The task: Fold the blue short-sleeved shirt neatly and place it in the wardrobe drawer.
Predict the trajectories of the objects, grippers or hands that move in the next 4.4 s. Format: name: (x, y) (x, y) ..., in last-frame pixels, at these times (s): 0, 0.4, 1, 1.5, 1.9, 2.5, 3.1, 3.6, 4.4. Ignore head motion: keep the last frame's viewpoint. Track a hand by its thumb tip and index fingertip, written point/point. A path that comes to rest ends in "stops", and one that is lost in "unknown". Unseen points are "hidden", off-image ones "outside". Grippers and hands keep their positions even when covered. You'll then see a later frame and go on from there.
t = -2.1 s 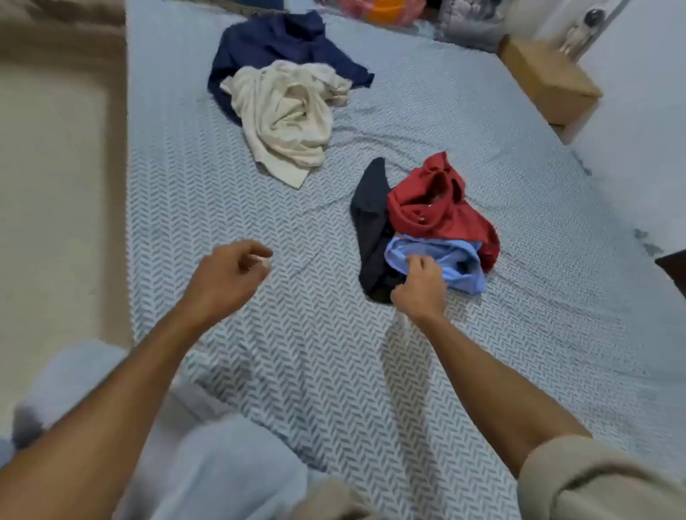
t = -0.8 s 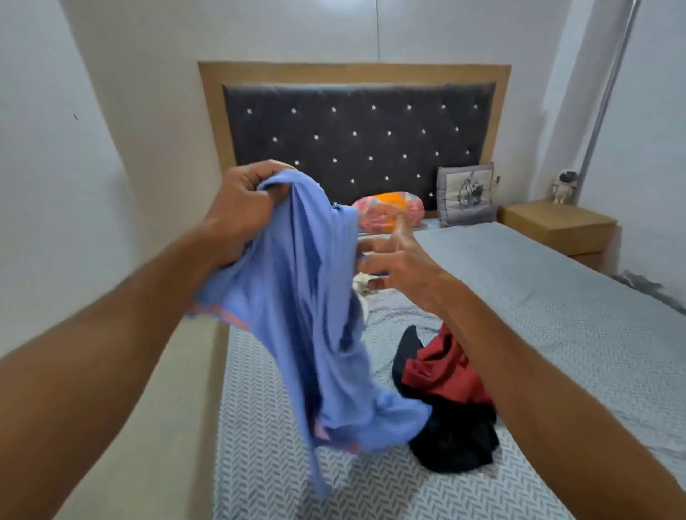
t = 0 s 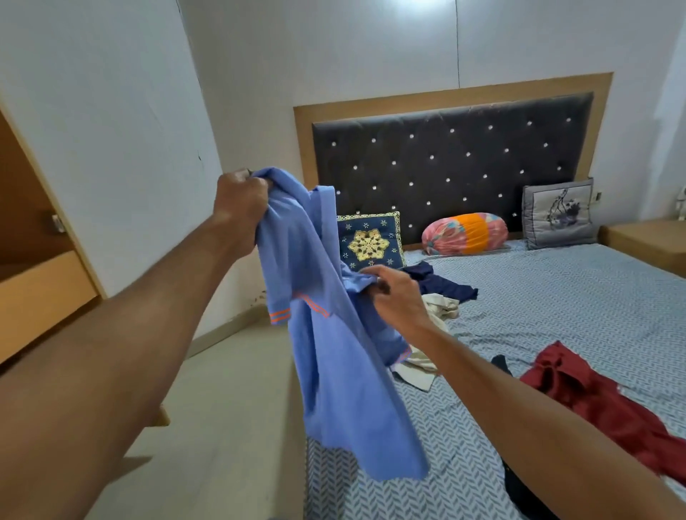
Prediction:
light blue polo shirt: (338, 332) (373, 346) (386, 359) (331, 333) (318, 337) (354, 347) (396, 392) (385, 378) (392, 322)
left hand: (269, 186)/(279, 187) (345, 310)/(354, 309) (347, 278)/(361, 277) (300, 238)/(311, 233) (300, 241)/(314, 238) (290, 302)/(294, 292) (304, 308)/(301, 313) (307, 295)/(314, 293) (317, 311)/(316, 321)
right hand: (374, 290)/(360, 269) (370, 235)/(367, 235) (372, 238)/(384, 255) (371, 323)/(364, 318) (342, 355)/(336, 349) (429, 241)/(429, 253) (464, 294)/(476, 304) (461, 284)/(455, 286) (486, 306)/(473, 304)

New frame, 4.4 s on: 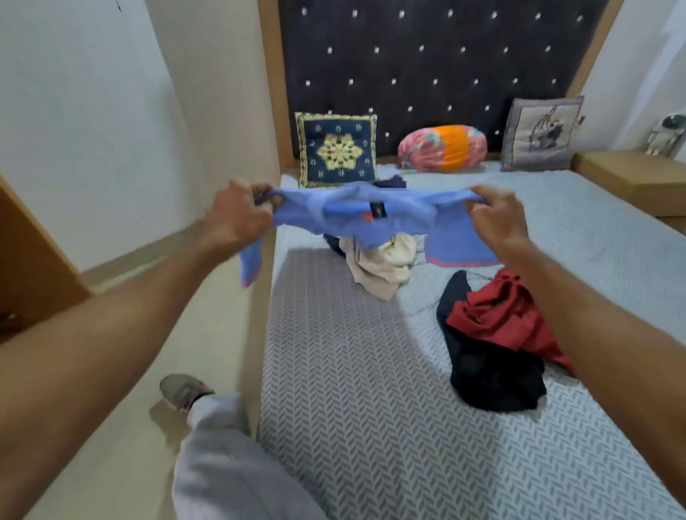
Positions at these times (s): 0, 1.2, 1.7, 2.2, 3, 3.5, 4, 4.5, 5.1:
light blue polo shirt: (364, 218) (369, 369) (364, 378) (357, 363) (337, 372) (345, 359) (370, 373) (375, 364) (377, 369)
left hand: (275, 199)/(275, 211) (349, 490)/(344, 485) (336, 460)/(344, 452) (256, 401)/(246, 400) (245, 420)/(245, 416) (242, 414)/(239, 408) (343, 404)/(338, 383) (365, 444)/(346, 396) (325, 475)/(336, 430)
right hand: (470, 207)/(456, 204) (429, 477)/(432, 482) (405, 473)/(408, 472) (261, 457)/(271, 434) (256, 429)/(256, 427) (261, 375)/(253, 372) (349, 363)/(336, 356) (371, 397)/(386, 380) (386, 426)/(403, 400)

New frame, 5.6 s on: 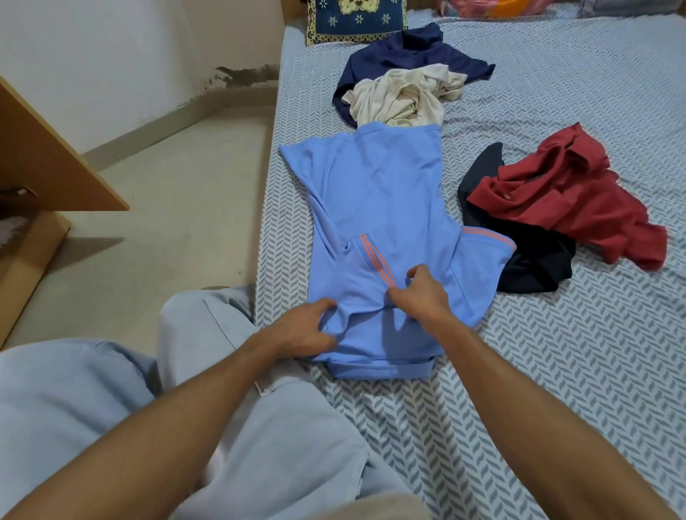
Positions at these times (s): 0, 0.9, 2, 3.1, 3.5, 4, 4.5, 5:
light blue polo shirt: (384, 249) (378, 211) (393, 208) (389, 248) (392, 254) (391, 251) (387, 246) (377, 246)
left hand: (331, 339)/(335, 301) (298, 156)/(294, 158) (343, 141)/(341, 134) (323, 339)/(337, 288) (334, 348)/(348, 313) (412, 315)/(400, 309) (415, 284)/(413, 292) (367, 265)/(354, 265)
right hand: (389, 296)/(407, 281) (307, 207)/(316, 208) (353, 204)/(364, 212) (385, 269)/(414, 264) (414, 273)/(433, 262) (486, 261)/(495, 272) (480, 244)/(488, 249) (423, 319)/(417, 286)

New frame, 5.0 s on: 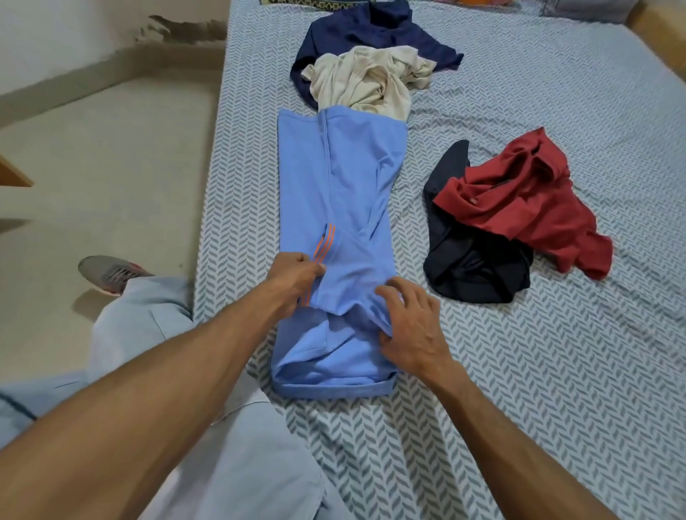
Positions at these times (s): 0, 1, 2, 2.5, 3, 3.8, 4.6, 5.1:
light blue polo shirt: (338, 252) (341, 265) (339, 261) (334, 255) (337, 262) (337, 263) (335, 264) (332, 257)
left hand: (325, 273)/(311, 274) (366, 248)/(355, 246) (346, 239)/(338, 214) (327, 263)/(324, 256) (316, 301)/(308, 267) (296, 336)/(288, 293) (314, 358)/(304, 335) (284, 184)/(276, 178)
right hand: (385, 331)/(380, 296) (386, 169)/(391, 172) (353, 182)/(359, 163) (355, 341)/(351, 297) (393, 334)/(376, 310) (422, 361)/(411, 335) (395, 348)/(398, 331) (365, 172)/(369, 173)

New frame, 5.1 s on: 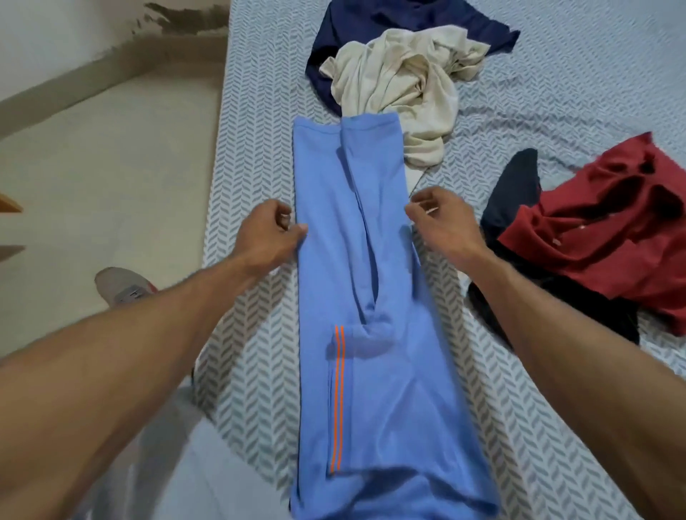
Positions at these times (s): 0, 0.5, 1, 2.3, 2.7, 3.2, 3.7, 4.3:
light blue polo shirt: (367, 316) (362, 261) (367, 261) (374, 324) (376, 346) (400, 457) (392, 438) (385, 407)
left hand: (303, 224)/(292, 215) (313, 133)/(304, 136) (315, 132)/(310, 125) (305, 200)/(299, 194) (292, 199)/(297, 180) (291, 452)/(309, 437) (319, 478)/(303, 472) (331, 324)/(320, 323)
right hand: (409, 205)/(412, 203) (388, 129)/(403, 133) (403, 122)/(410, 122) (407, 201)/(426, 196) (422, 187)/(430, 166) (490, 443)/(487, 431) (468, 487)/(465, 479) (424, 313)/(437, 329)

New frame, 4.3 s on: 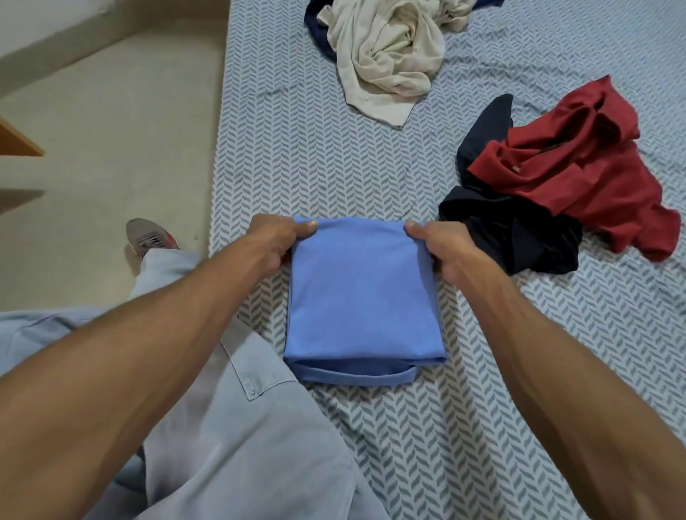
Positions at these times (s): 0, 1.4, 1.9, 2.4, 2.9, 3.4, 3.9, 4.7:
light blue polo shirt: (364, 298) (366, 102) (347, 248) (344, 259) (343, 265) (348, 264) stops
left hand: (321, 229)/(313, 229) (291, 106)/(292, 102) (286, 303)/(317, 274) (288, 273)/(306, 266) (303, 201)/(309, 198) (307, 204)/(299, 169) (304, 200)/(279, 189) (300, 306)/(283, 300)
right hand: (400, 224)/(410, 239) (408, 122)/(412, 101) (389, 300)/(374, 270) (366, 276)/(379, 282) (333, 218)/(340, 234) (384, 206)/(391, 207) (395, 201)/(407, 210) (389, 296)/(405, 302)

